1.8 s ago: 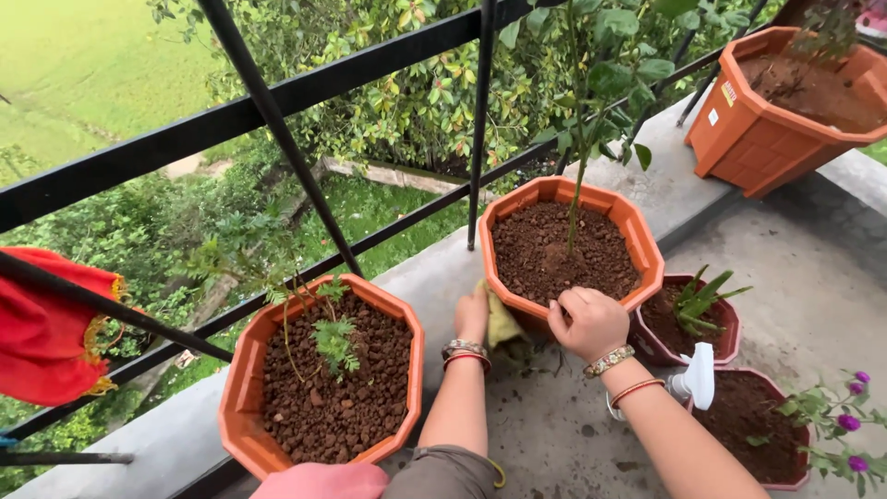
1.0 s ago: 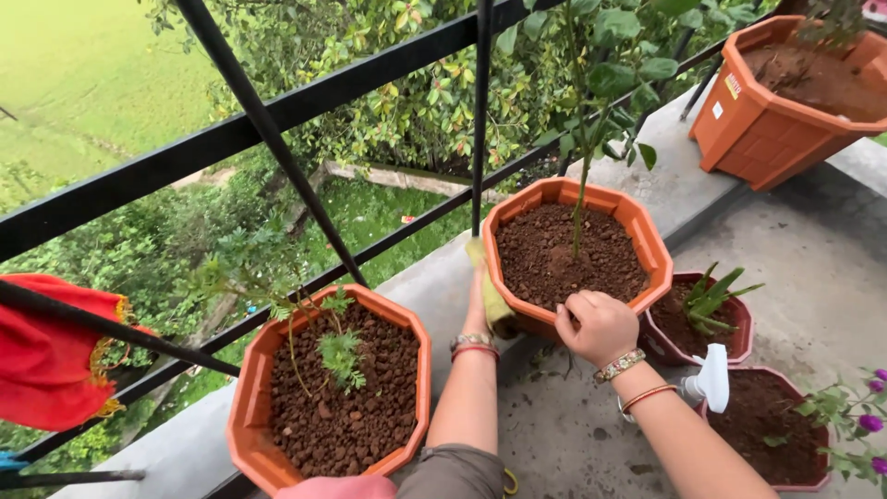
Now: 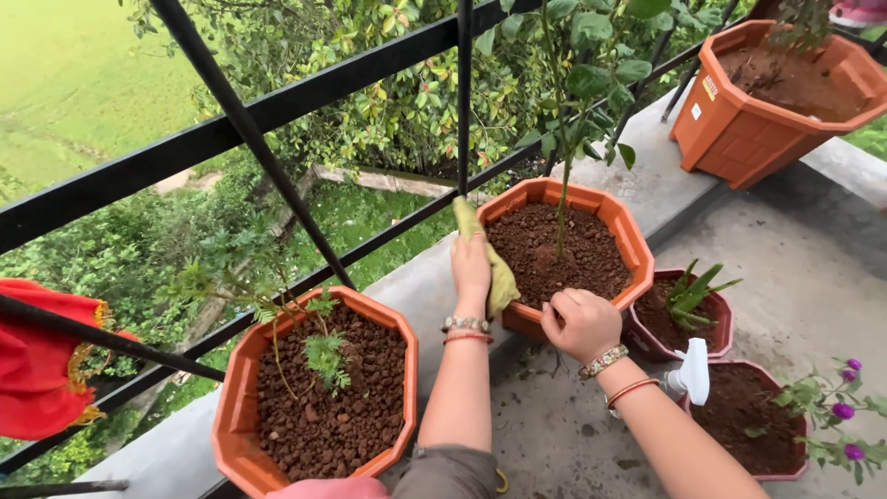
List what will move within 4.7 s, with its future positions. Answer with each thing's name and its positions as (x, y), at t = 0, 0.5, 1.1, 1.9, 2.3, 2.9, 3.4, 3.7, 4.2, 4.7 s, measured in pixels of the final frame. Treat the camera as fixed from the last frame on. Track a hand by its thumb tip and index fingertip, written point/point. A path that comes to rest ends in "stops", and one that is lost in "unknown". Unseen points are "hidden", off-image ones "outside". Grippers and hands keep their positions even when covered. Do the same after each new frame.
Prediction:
yellow-green cloth: (493, 266) (497, 256) (488, 283) (512, 321) (484, 293) (464, 293) (493, 309) (514, 321) (475, 294) (482, 326)
orange octagonal pot with rose plant: (561, 255) (565, 259) (547, 257) (549, 264) (550, 259) (543, 254) stops
left hand: (476, 235)/(470, 227) (486, 218)/(472, 227) (470, 245)/(453, 253) (486, 276)/(469, 292) (469, 252)/(453, 261) (439, 268)/(459, 256) (464, 286)/(469, 273) (472, 296)/(485, 279) (450, 268)/(469, 257) (464, 286)/(465, 278)
right hand: (546, 302)/(559, 314) (547, 304)/(560, 315) (565, 297)/(579, 300) (573, 283)/(585, 283) (512, 306)/(530, 316) (545, 295)/(564, 307) (546, 293)/(561, 305) stops

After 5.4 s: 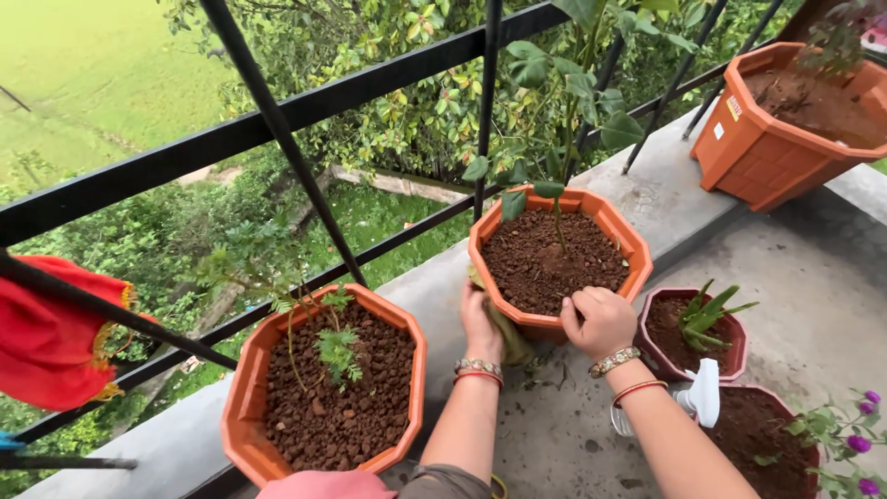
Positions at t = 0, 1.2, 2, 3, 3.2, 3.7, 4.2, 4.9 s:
yellow-green cloth: (506, 333) (499, 349) (485, 311) (490, 304) (494, 314) (501, 346) (477, 282) (484, 311)
left hand: (483, 290)/(480, 269) (489, 306)/(495, 310) (472, 294)/(462, 275) (504, 304)/(479, 267) (511, 305)/(490, 266) (519, 347)/(508, 313) (524, 324)/(497, 284) (502, 301)/(479, 264)

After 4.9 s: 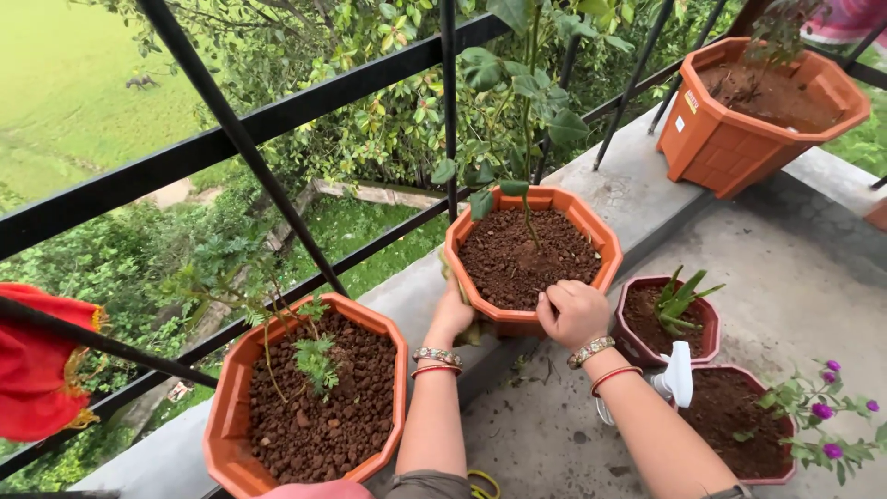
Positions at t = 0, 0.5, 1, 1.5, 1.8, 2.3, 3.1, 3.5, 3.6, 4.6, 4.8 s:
yellow-green cloth: (464, 313) (469, 309) (449, 277) (473, 319) (476, 333) (448, 276) (470, 311) (488, 319) (493, 323) (525, 388) (510, 381)
left hand: (481, 302)/(455, 267) (492, 336)/(479, 305) (490, 306)/(469, 271) (494, 341)/(476, 302) (483, 315)/(475, 303) (472, 289)/(463, 277) (467, 303)/(458, 274) (487, 319)/(467, 293) (506, 330)/(478, 307) (528, 363)/(522, 354) (514, 370)/(504, 363)

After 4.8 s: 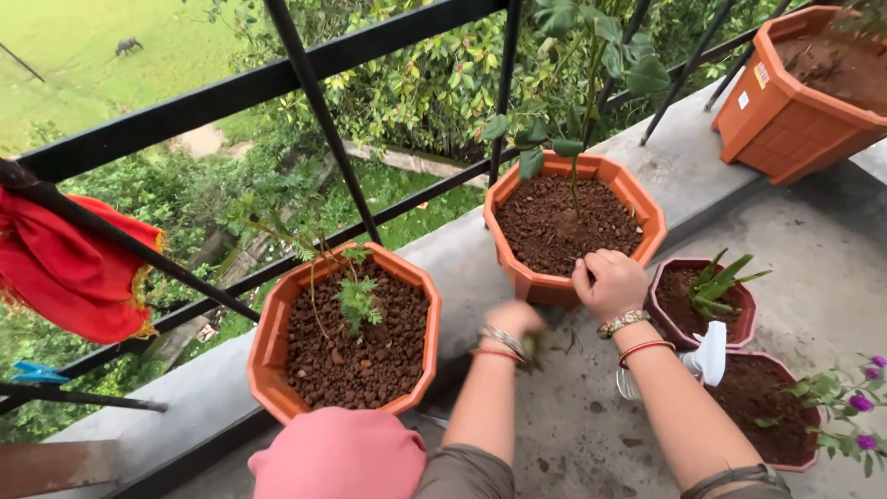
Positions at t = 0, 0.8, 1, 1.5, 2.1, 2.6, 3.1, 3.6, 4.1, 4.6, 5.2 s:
yellow-green cloth: (532, 347) (502, 292) (459, 263) (462, 265) (497, 278) (504, 291) (497, 273) (495, 241) (491, 242) (493, 252) (490, 201)
left hand: (537, 336)/(527, 330) (490, 285)/(486, 287) (472, 281)/(469, 278) (469, 283)/(469, 281) (489, 275)/(488, 263) (492, 269)/(494, 260) (483, 264)/(480, 242) (493, 257)/(482, 230) (492, 259)/(490, 232) (521, 267)/(498, 260) (497, 221)/(484, 203)
right hand: (578, 260)/(590, 273) (582, 261)/(592, 275) (581, 262)/(592, 276) (581, 264)/(592, 278) (569, 266)/(583, 278) (529, 261)/(546, 276) (585, 257)/(598, 275) (580, 257)/(588, 273) (524, 267)/(548, 276) (564, 274)/(583, 286) (571, 271)/(587, 287)

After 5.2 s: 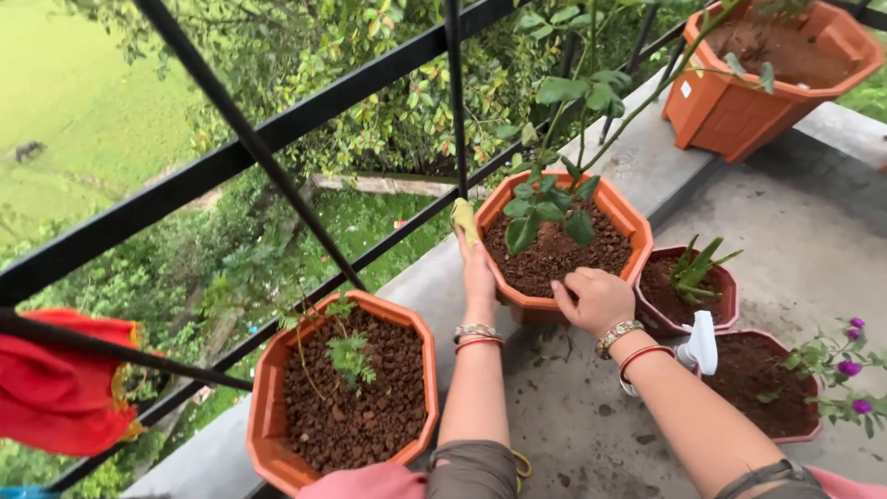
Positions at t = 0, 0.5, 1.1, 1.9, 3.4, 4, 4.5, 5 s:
yellow-green cloth: (466, 225) (487, 276) (464, 232) (482, 275) (550, 339) (563, 309) (645, 255) (629, 253)
left hand: (475, 243)/(461, 227) (486, 288)/(484, 268) (469, 248)/(474, 242) (466, 251)/(480, 248) (549, 298)/(562, 300) (568, 273)/(588, 280) (510, 273)/(476, 247) (506, 270)/(469, 248)
right hand: (554, 282)/(572, 294) (558, 282)/(574, 295) (557, 279)/(573, 294) (559, 279)/(573, 293) (550, 344)/(561, 312) (566, 315)/(578, 274) (659, 243)/(659, 218) (613, 270)/(621, 258)

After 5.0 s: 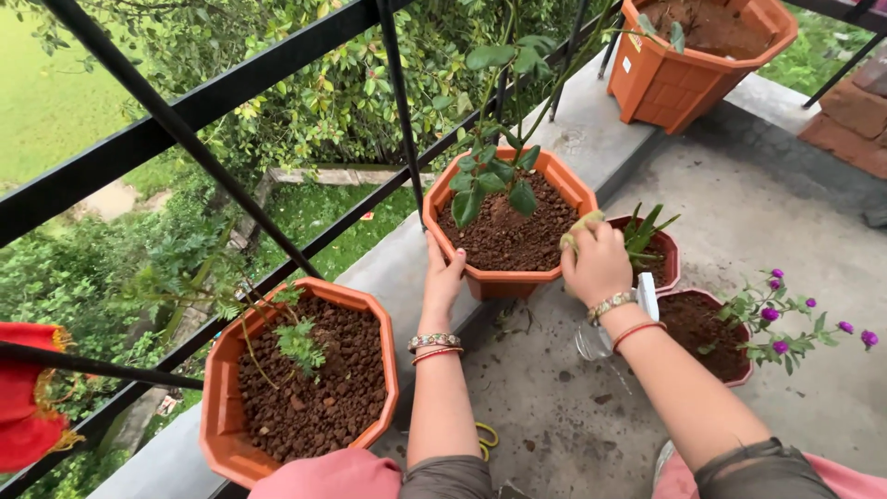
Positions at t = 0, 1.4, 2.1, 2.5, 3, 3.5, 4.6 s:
yellow-green cloth: (581, 229) (414, 241) (522, 283) (581, 279) (603, 213) (580, 168) (571, 169)
left hand: (463, 252)/(426, 232) (403, 254)/(430, 242) (475, 254)/(433, 232) (471, 259)/(429, 234) (475, 260)/(429, 232) (475, 263)/(460, 244) (471, 267)/(456, 242)
right hand: (566, 246)/(573, 234) (416, 252)/(412, 234) (530, 312)/(517, 298) (584, 272)/(578, 261) (608, 210)/(603, 198) (587, 169)/(580, 159) (563, 182)/(564, 160)

